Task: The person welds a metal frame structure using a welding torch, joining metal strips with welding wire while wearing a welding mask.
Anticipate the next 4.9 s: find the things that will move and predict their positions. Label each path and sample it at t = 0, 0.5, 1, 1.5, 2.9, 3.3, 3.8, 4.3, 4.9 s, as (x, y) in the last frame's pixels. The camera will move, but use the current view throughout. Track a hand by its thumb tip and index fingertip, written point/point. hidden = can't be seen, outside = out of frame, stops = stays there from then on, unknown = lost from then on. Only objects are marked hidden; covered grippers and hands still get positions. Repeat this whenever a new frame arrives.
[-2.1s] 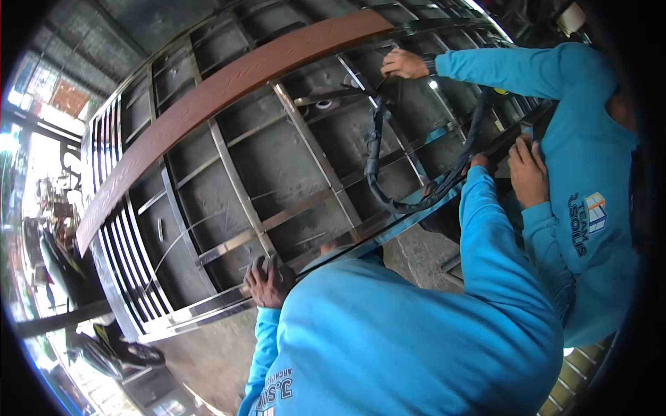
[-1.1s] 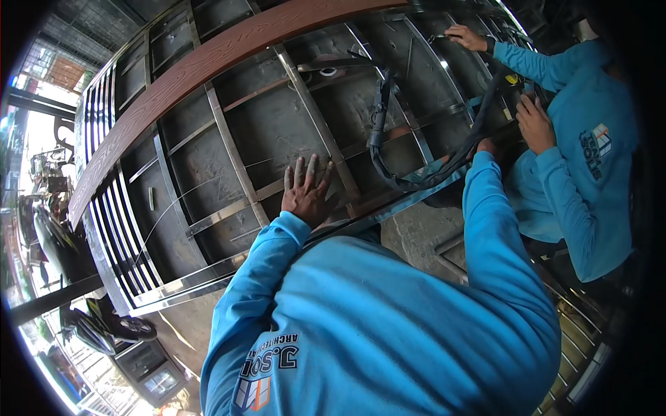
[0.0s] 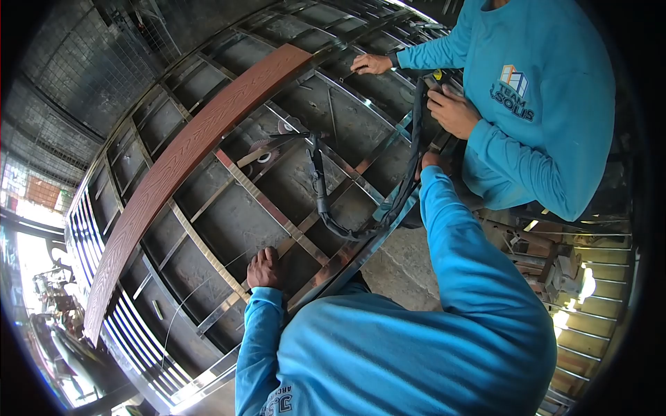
right hand: (432, 149)/(443, 161) (433, 149)/(444, 160) (434, 150)/(443, 161) (435, 151)/(442, 163) (434, 152)/(444, 161) (435, 150)/(443, 162) (434, 151)/(438, 163) (430, 144)/(434, 153) (341, 95)/(343, 93)

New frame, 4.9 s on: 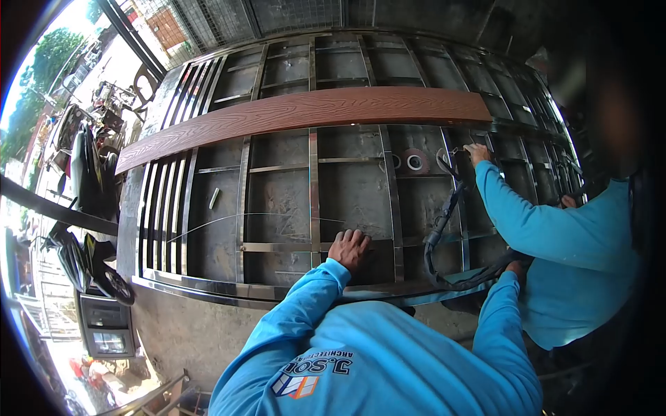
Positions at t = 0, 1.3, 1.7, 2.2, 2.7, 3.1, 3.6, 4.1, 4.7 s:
black TIG welding torch: (450, 206) (450, 206) (450, 206) (450, 206) (450, 206) (450, 206) (450, 206) (453, 207) (397, 144)
left hand: (368, 252)/(367, 238) (356, 282)/(356, 272) (357, 282)/(356, 271) (295, 188)/(298, 191) (278, 156)/(283, 166) stops
right hand: (496, 170)/(495, 169) (513, 250)/(515, 253) (512, 257)/(512, 262) (511, 257)/(511, 265) (518, 267)/(518, 279) (467, 227)/(474, 219) (406, 184)/(410, 176) (447, 216)/(461, 214) (401, 161)/(407, 153)

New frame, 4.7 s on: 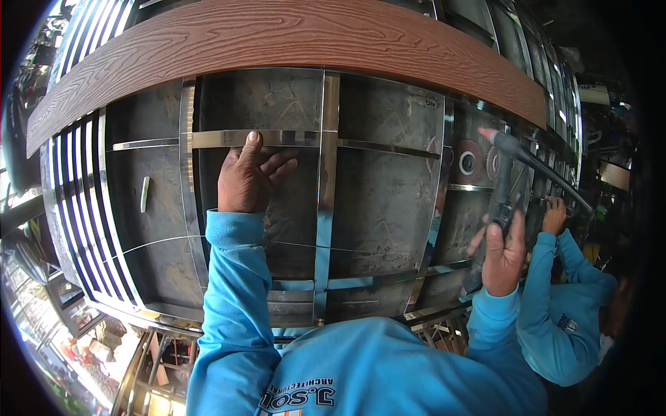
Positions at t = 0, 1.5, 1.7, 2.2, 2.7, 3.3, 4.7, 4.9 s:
black TIG welding torch: (502, 198) (369, 159) (370, 157) (366, 159) (363, 161) (364, 160) hidden hidden
right hand: (493, 224)/(498, 201) (382, 186)/(387, 145) (383, 183)/(389, 142) (381, 187)/(383, 145) (376, 189)/(375, 147) (376, 189)/(377, 145) (595, 192)/(605, 180) (614, 207)/(620, 204)

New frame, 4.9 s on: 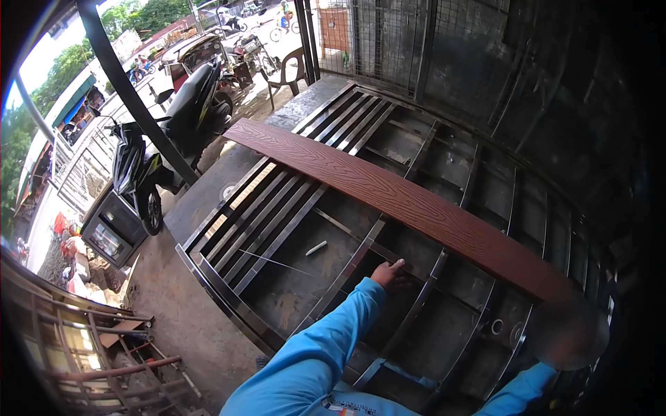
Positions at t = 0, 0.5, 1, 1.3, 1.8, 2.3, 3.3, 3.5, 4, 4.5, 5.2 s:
black TIG welding torch: hidden (452, 295) (448, 292) (447, 292) (445, 291) (447, 292) (442, 298) (441, 299) (443, 298) (449, 298) (444, 280)
left hand: (403, 258)/(402, 261) (401, 258)/(400, 262) (402, 258)/(401, 263) (402, 258)/(402, 264) (402, 258)/(402, 264) (403, 257)/(403, 264) (402, 257)/(403, 265) (401, 258)/(401, 265) (402, 258)/(403, 263) (402, 263)/(398, 268) (370, 267)/(386, 250)
right hand: (587, 314)/(598, 315) (453, 311)/(465, 292) (448, 307)/(459, 289) (446, 307)/(456, 289) (444, 307)/(454, 287) (445, 307)/(456, 288) (440, 314)/(451, 293) (439, 314)/(450, 294) (441, 314)/(452, 295) (449, 313)/(460, 295) (442, 299)/(456, 274)

